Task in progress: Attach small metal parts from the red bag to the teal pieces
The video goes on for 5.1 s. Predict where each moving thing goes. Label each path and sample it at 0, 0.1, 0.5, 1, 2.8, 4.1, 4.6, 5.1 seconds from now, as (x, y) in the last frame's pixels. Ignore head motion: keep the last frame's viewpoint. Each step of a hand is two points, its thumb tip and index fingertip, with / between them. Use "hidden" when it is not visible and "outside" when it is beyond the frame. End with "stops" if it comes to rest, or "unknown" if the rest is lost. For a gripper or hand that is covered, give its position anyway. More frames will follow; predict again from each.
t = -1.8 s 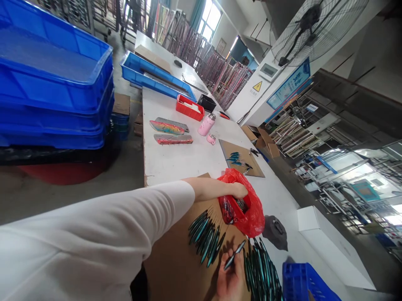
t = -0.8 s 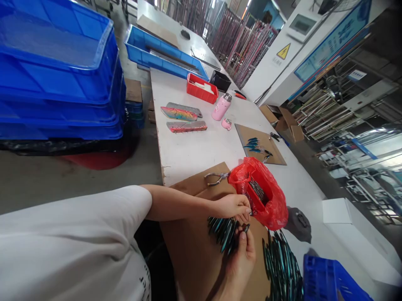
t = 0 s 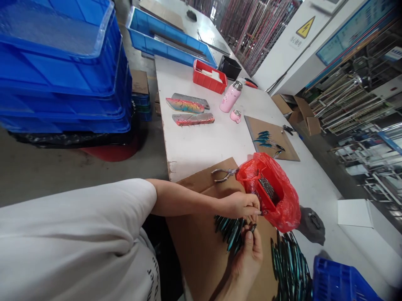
teal lure body: (249, 231) (249, 231) (249, 230) hidden (249, 256) (249, 256) (249, 256) hidden
teal lure body: hidden hidden hidden hidden hidden (266, 249) (255, 239) (254, 237)

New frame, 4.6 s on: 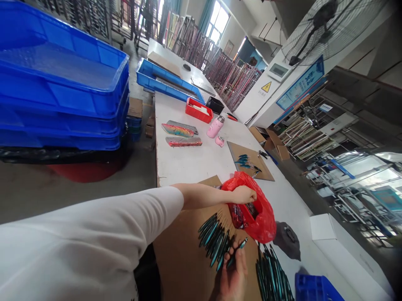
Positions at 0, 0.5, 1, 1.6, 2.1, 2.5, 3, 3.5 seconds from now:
teal lure body: (237, 253) (235, 249) (233, 244) stops
left hand: (254, 202)/(255, 203) (257, 200)/(255, 201) (244, 223)/(241, 222) (241, 223)/(240, 221) (240, 223)/(238, 221) (240, 224)/(238, 222) stops
right hand: (239, 252)/(239, 247) (238, 249)/(238, 245) (232, 245)/(236, 239) stops

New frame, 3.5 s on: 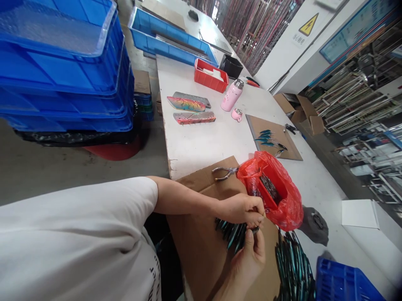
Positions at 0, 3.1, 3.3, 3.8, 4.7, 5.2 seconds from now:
teal lure body: hidden (267, 260) (260, 245) (257, 243) (250, 232) (249, 231)
left hand: (262, 219)/(260, 217) (271, 194)/(272, 195) (258, 207)/(260, 204) (256, 218)/(262, 218) (264, 217)/(259, 216) (264, 220)/(259, 218)
right hand: (250, 231)/(255, 225) (266, 251)/(263, 252) (266, 252)/(261, 247) (260, 242)/(263, 236) (249, 234)/(251, 225) (248, 234)/(252, 225)

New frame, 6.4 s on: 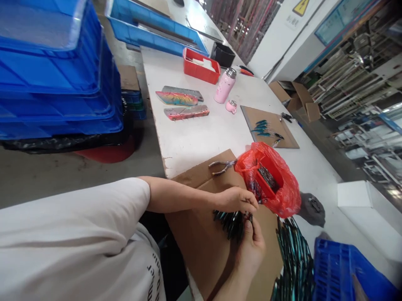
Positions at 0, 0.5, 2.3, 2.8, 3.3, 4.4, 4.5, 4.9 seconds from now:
teal lure body: (247, 220) (244, 231) (244, 231) (244, 231) (244, 231) hidden hidden hidden
teal lure body: hidden hidden hidden (264, 238) (268, 237) (256, 228) stops
left hand: (256, 211)/(256, 209) (255, 200)/(254, 200) unknown
right hand: (249, 223)/(251, 216) (260, 231)/(261, 225) unknown

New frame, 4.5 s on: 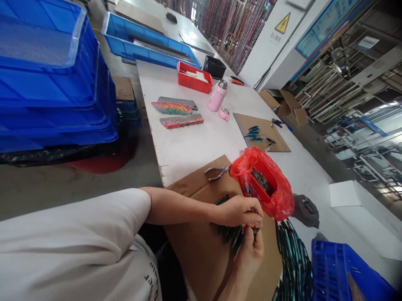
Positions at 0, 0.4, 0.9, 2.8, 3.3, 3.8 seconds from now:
left hand: (262, 221)/(261, 220) (260, 220)/(260, 220) (259, 221)/(259, 221) (257, 220)/(256, 222) (256, 222)/(255, 224) (253, 210)/(256, 211)

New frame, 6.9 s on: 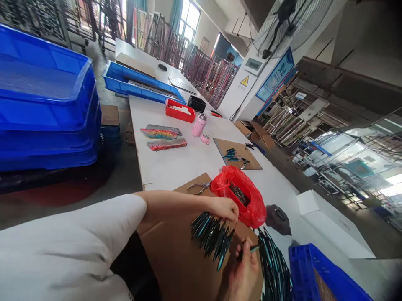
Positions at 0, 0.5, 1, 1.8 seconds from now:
teal lure body: (251, 250) (242, 244) (231, 238) (231, 236)
small metal wire part: hidden (232, 239) (232, 222) (231, 221)
left hand: (237, 220)/(235, 221) (229, 244)/(229, 242) (235, 220)/(233, 221) (235, 221)/(232, 222)
right hand: (245, 244)/(245, 240) (237, 240)/(238, 235) (227, 233)/(229, 230) (226, 233)/(228, 230)

